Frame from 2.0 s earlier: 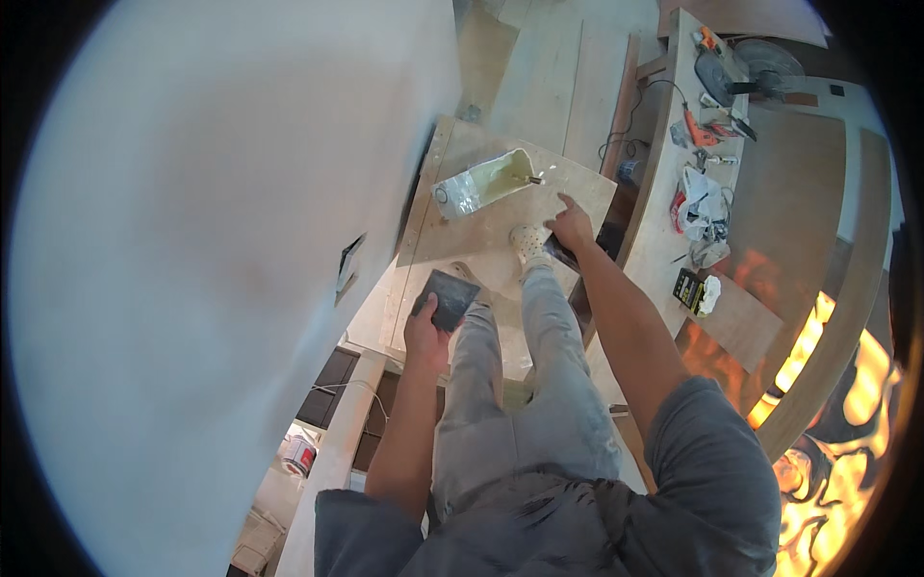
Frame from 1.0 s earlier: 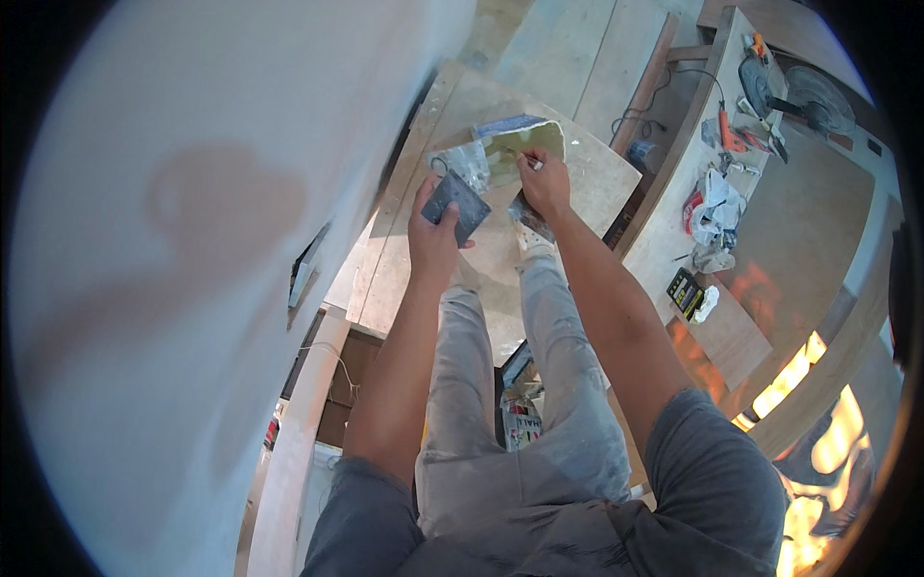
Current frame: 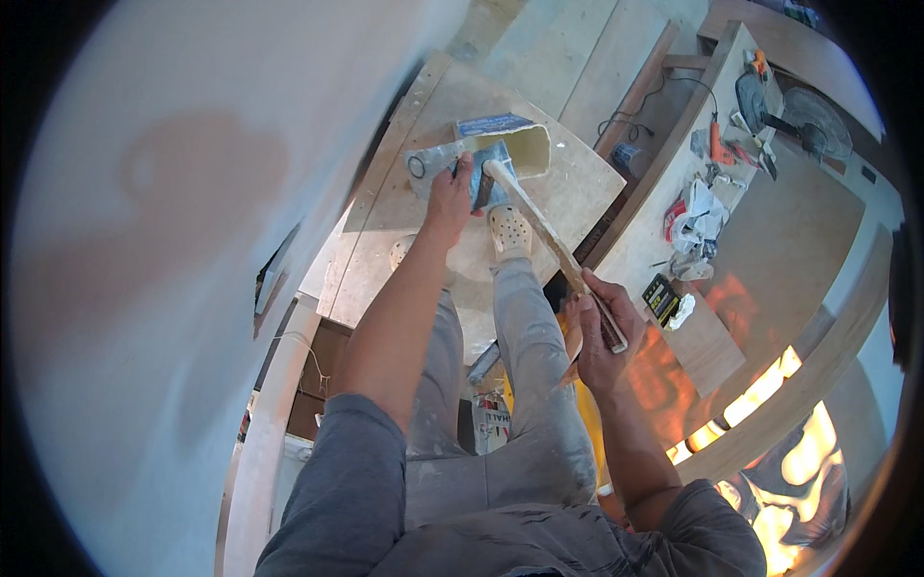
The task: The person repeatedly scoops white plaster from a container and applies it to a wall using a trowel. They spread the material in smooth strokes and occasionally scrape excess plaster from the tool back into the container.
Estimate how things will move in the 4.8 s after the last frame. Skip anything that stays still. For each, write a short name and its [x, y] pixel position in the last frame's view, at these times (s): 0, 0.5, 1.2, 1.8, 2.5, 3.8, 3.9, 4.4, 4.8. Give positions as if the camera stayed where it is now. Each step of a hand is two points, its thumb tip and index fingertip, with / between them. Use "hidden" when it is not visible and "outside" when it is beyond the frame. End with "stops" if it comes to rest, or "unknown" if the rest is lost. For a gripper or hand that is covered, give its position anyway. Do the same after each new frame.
dark metal scraper blade: [488, 176] [483, 176] [470, 196] [571, 354] hidden hidden hidden hidden hidden
gray metal scraper blade: [573, 339] [594, 367] [546, 227] [647, 268] hidden hidden hidden hidden hidden
long wooden stirring stick: [557, 250] [565, 257] [536, 162] hidden hidden hidden hidden hidden hidden
left hand: [468, 154]/[480, 166] [471, 155]/[469, 163] [446, 174]/[461, 192] [519, 319]/[546, 294] unknown
right hand: [586, 298]/[584, 283] [607, 291]/[599, 278] [552, 170]/[546, 190] [681, 261]/[654, 236] unknown

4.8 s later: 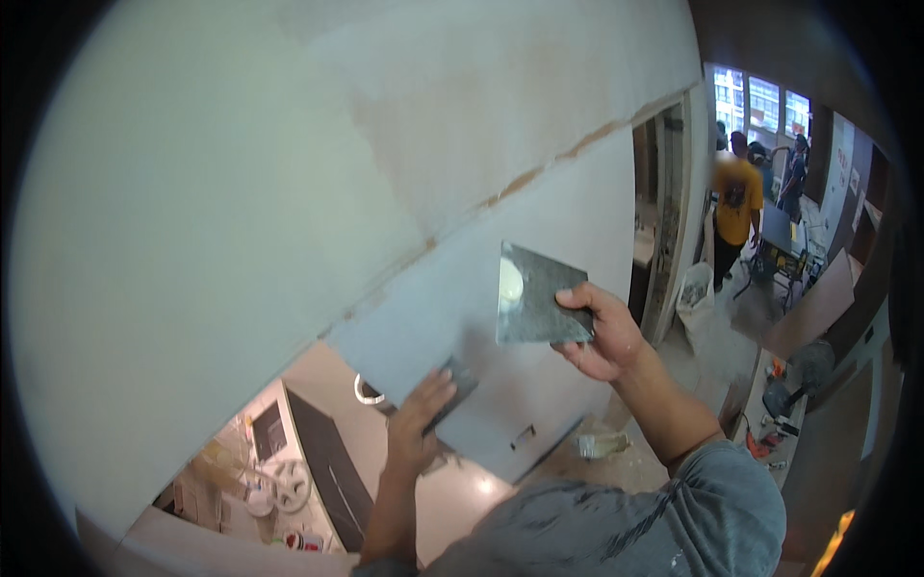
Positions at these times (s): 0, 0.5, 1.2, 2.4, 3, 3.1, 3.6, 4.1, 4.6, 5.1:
dark metal scraper blade: [449, 389] [440, 445] [428, 446] [320, 340] [407, 371] [406, 333] [406, 397] [392, 432] [353, 428] [313, 381]
gray metal scraper blade: [541, 296] outside outside [321, 334] [457, 330] [468, 314] outside outside [296, 23] [237, 193]
left hand: [433, 410]/[451, 385] [445, 453]/[444, 433] [435, 462]/[428, 445] [293, 356]/[309, 323] [416, 376]/[426, 355] [402, 365]/[417, 328] [406, 418]/[397, 388] [402, 445]/[381, 418] [364, 443]/[337, 418] [290, 394]/[297, 363]
right hand: [563, 292]/[539, 285] outside outside [348, 322]/[289, 312] [480, 327]/[450, 309] [489, 315]/[457, 293] outside outside [300, 58]/[327, 33] [272, 220]/[230, 189]

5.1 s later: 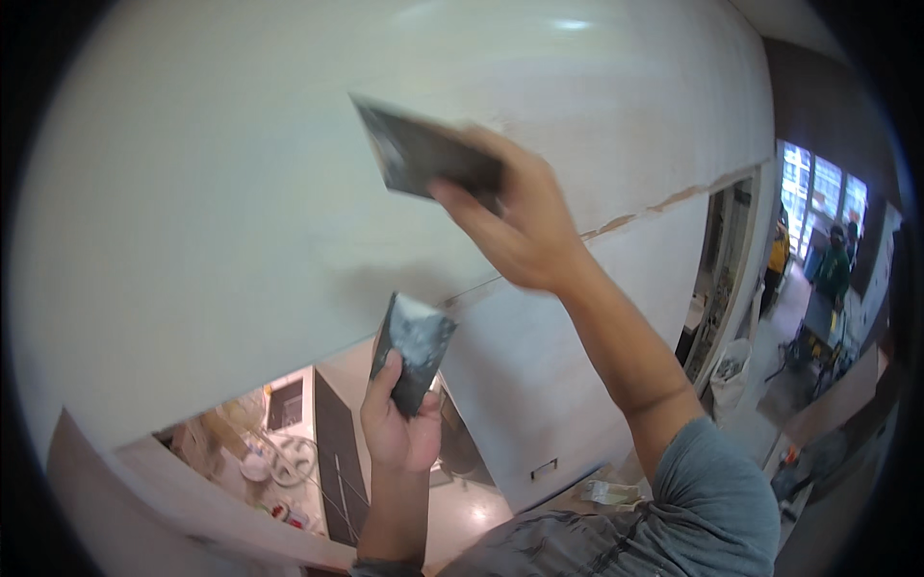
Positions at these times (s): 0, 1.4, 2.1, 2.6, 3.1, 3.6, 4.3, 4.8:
dark metal scraper blade: [413, 351] [458, 409] [425, 424] [428, 432] [418, 439] [416, 395] [447, 355] [476, 348]
gray metal scraper blade: [426, 153] [648, 54] [519, 37] [468, 38] [599, 19] [353, 64] [484, 322] [540, 348]
left hand: [387, 356]/[399, 330] [459, 426]/[450, 396] [431, 441]/[415, 413] [439, 444]/[421, 414] [429, 457]/[404, 429] [417, 407]/[403, 384] [421, 364]/[438, 328] [461, 384]/[497, 347]
right hand: [452, 188]/[420, 147] [653, 66]/[646, 65] [525, 67]/[533, 63] [502, 76]/[500, 48] [599, 38]/[600, 32] [373, 102]/[383, 65] [511, 349]/[481, 325] [559, 353]/[534, 337]

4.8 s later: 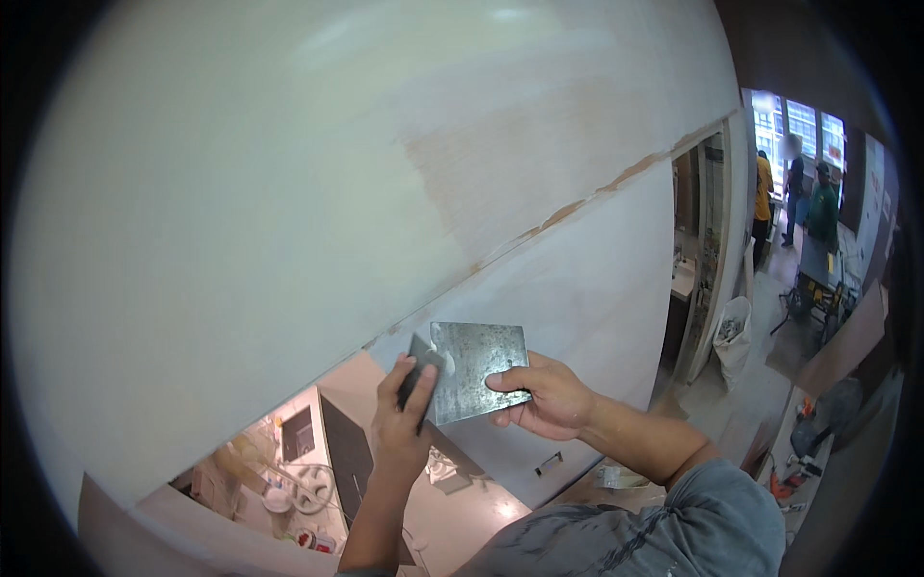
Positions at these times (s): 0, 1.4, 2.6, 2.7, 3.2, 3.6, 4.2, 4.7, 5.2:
dark metal scraper blade: [420, 375] [400, 446] [381, 476] [390, 485] [423, 481] [454, 479] [446, 479] [458, 467] [475, 470]
gray metal scraper blade: [476, 369] [383, 88] [464, 435] [446, 456] [455, 449] [457, 455] [473, 444] [513, 439] [521, 443]
left hand: [416, 410]/[435, 373] [407, 464]/[388, 433] [376, 484]/[362, 462] [385, 496]/[363, 475] [437, 488]/[388, 476] [469, 481]/[454, 451] [467, 482]/[454, 461] [474, 479]/[465, 468] [486, 478]/[478, 469]
right hand: [496, 372]/[471, 358] [405, 121]/[412, 97] [463, 436]/[459, 423] [446, 454]/[440, 430] [451, 451]/[439, 421] [459, 451]/[435, 434] [474, 449]/[454, 425] [510, 441]/[502, 414] [518, 440]/[513, 415]

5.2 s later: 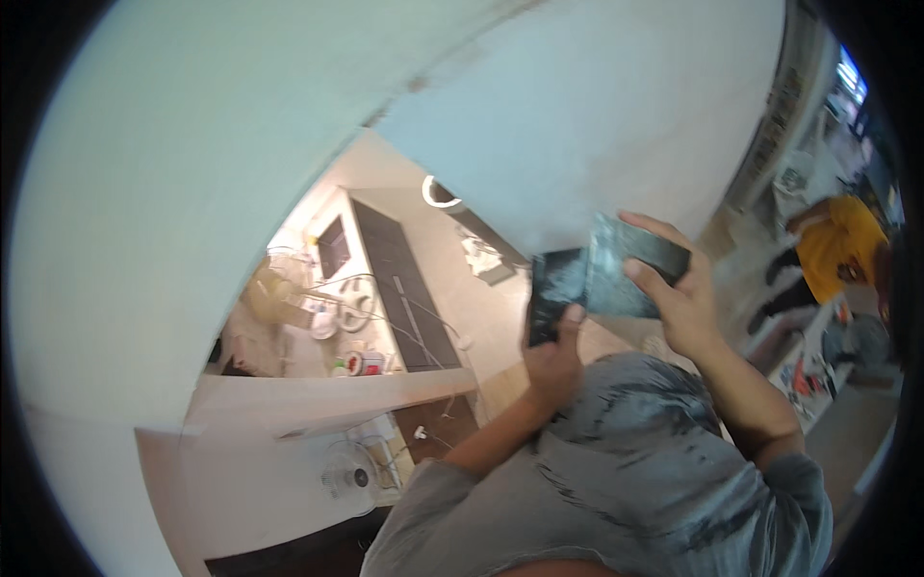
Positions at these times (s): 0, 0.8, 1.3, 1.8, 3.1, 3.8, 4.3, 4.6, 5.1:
dark metal scraper blade: [556, 293] [572, 281] [568, 272] [568, 291] [559, 317] [560, 300] [562, 291] [547, 280] [548, 269]
gray metal scraper blade: [634, 268] [618, 269] [618, 277] [617, 272] [590, 280] [601, 276] [611, 260] [610, 271] [596, 309]
left hand: [571, 308]/[559, 291] [590, 294]/[574, 254] [591, 291]/[585, 262] [593, 304]/[577, 269] [594, 325]/[578, 281] [575, 301]/[553, 258] [569, 303]/[546, 259] [533, 299]/[552, 277] [533, 294]/[554, 275]
right hand: [631, 264]/[622, 222] [620, 266]/[603, 236] [619, 275]/[594, 247] [614, 272]/[597, 234] [592, 270]/[572, 232] [599, 270]/[575, 237] [609, 260]/[581, 225] [608, 264]/[583, 230] [602, 305]/[569, 282]

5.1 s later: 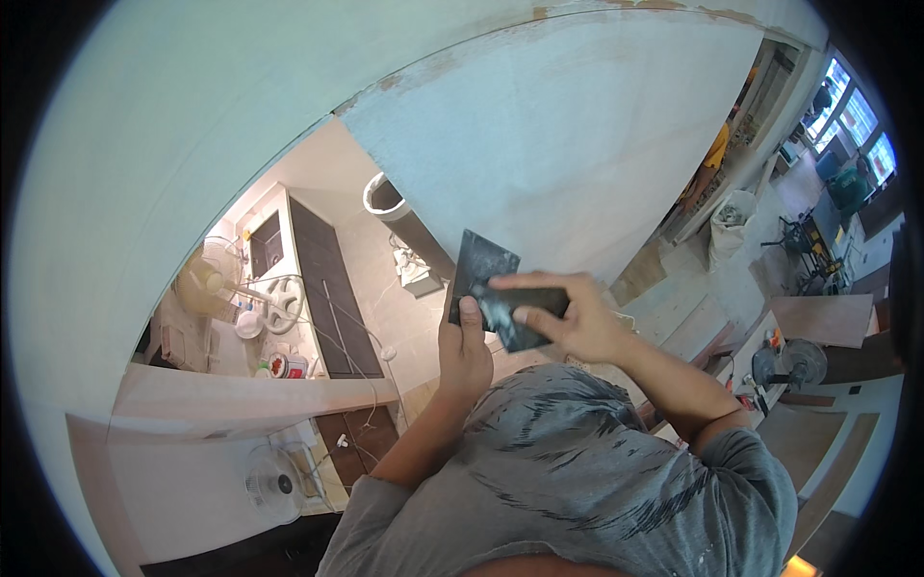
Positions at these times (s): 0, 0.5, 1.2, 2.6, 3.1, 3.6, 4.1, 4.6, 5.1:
dark metal scraper blade: [481, 274] [460, 281] [463, 301] [433, 331] [423, 353] [484, 318] [545, 300] [573, 250] [600, 263]
gray metal scraper blade: [525, 314] [532, 293] [510, 274] [478, 271] [519, 287] [522, 274] [591, 298] [627, 268] [672, 238]
left hand: [464, 296]/[485, 281] [440, 300]/[459, 282] [447, 297]/[466, 278] [419, 322]/[435, 327] [410, 331]/[435, 347] [493, 323]/[495, 335] [538, 268]/[551, 293] [567, 235]/[575, 249] [590, 251]/[596, 255]
right hand: [532, 311]/[501, 287] [540, 285]/[513, 256] [522, 285]/[509, 256] [499, 285]/[477, 267] [529, 290]/[523, 283] [527, 282]/[509, 262] [583, 261]/[569, 268] [628, 247]/[612, 243] [682, 229]/[656, 218]

